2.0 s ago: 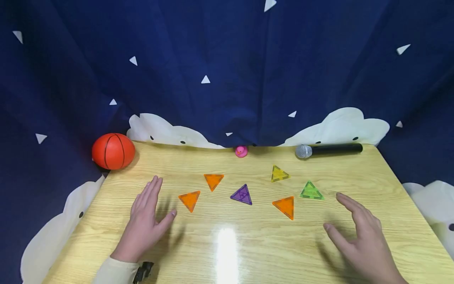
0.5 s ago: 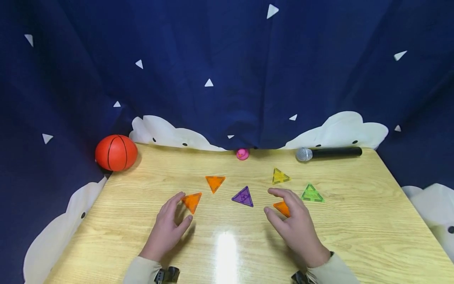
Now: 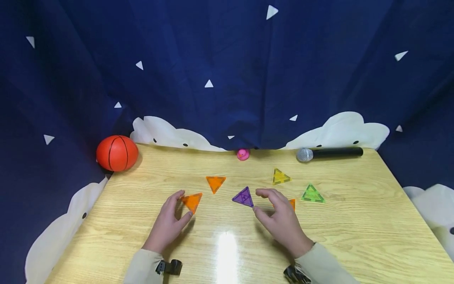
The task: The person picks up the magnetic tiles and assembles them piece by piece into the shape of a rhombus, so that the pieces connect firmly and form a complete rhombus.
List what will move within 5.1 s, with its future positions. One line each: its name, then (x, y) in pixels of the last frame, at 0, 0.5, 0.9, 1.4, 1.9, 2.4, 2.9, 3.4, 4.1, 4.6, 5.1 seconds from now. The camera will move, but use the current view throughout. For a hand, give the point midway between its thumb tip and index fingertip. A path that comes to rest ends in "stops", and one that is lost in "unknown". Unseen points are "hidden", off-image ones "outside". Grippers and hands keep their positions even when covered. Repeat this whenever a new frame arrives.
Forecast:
orange triangular magnetic tile: (192, 202) (192, 202) (194, 202) (192, 201) (191, 203) (192, 202) (192, 201) (191, 201) (192, 202) (194, 208) (198, 221)
left hand: (190, 202) (191, 200) (196, 202) (195, 202) (196, 204) (197, 205) (197, 203) (196, 201) (194, 199) (196, 208) (200, 222)
right hand: (256, 200) (249, 195) (240, 190) (229, 184) (221, 183) (217, 183) (219, 182) (220, 184) (220, 187) stops

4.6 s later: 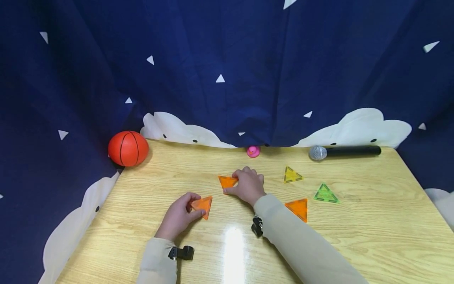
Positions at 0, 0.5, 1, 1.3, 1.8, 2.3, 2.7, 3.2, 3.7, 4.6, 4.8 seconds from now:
orange triangular magnetic tile: (204, 206) (208, 218) (214, 224) (219, 226) (233, 228) (234, 225) stops
orange triangular magnetic tile: (227, 182) (228, 183) (228, 187) (228, 191) (232, 198) (232, 204) (229, 210) stops
left hand: (205, 205) (209, 219) (217, 224) (221, 225) (235, 227) (230, 222) stops
right hand: (230, 185) (231, 186) (231, 187) (231, 189) (236, 194) (237, 197) (233, 202) (231, 206) (236, 203) (254, 191) (254, 192)

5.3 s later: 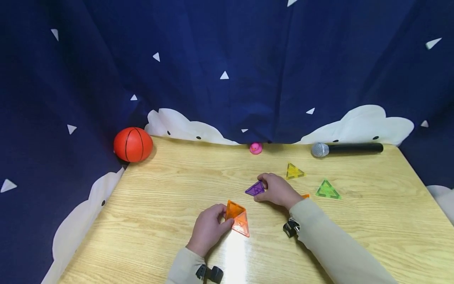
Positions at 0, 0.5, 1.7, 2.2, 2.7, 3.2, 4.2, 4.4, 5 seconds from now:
purple triangular magnetic tile: (256, 189) (258, 190) (260, 209) (264, 224) (267, 227) (273, 215) (261, 216) (259, 215) (258, 213)
right hand: (258, 188) (259, 190) (264, 212) (268, 224) (269, 229) (276, 213) (263, 216) stops

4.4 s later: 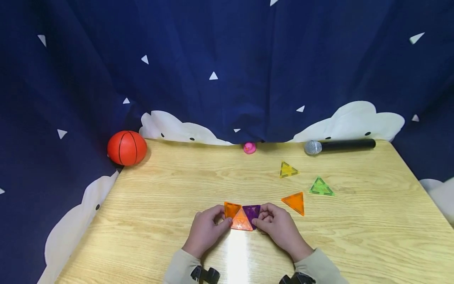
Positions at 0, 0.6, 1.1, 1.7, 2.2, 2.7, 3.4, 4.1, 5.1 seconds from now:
orange triangular magnetic tile: (242, 221) (242, 221) (243, 221) (243, 223) (244, 224) (242, 223) (248, 222) (247, 215) (223, 185)
orange triangular magnetic tile: (231, 209) (234, 211) (236, 213) (239, 215) (240, 216) (238, 215) (244, 219) (243, 215) (220, 184)
purple triangular magnetic tile: (252, 214) (251, 212) (250, 212) (248, 214) (248, 214) (244, 213) (244, 209) (241, 207) (218, 177)
left hand: (233, 218) (235, 217) (238, 218) (240, 219) (241, 221) (239, 212) (243, 215) (236, 215) (215, 185)
right hand: (256, 217) (255, 217) (253, 218) (252, 221) (251, 219) (248, 214) (253, 210) (254, 223) (231, 190)

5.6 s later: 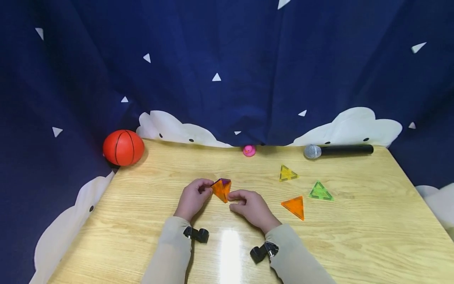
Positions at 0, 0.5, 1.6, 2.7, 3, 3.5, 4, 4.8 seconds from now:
orange triangular magnetic tile: (295, 206) (295, 206) (295, 206) (296, 206) (297, 205) (297, 209) (294, 216) (291, 221)
left hand: (214, 187) (215, 185) (266, 194) (292, 202) (294, 202) (294, 206) (290, 214) (287, 221)
right hand: (230, 201) (247, 204) (327, 183) (323, 189) (322, 190) (322, 189) (323, 191) (319, 198)

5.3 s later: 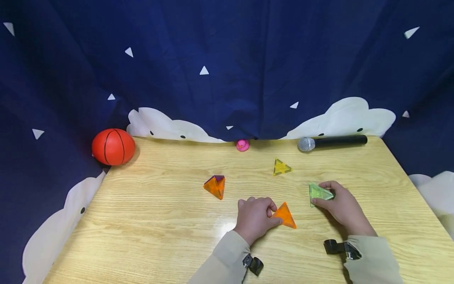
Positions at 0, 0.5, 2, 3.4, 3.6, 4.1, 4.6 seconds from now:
green triangular magnetic tile: (319, 194) (305, 201) (299, 208) (301, 203) stops
left hand: (281, 216) (281, 216) (285, 213) (278, 166) (281, 164) (284, 170) (282, 172)
right hand: (316, 192) (306, 197) (301, 211) (304, 206) stops

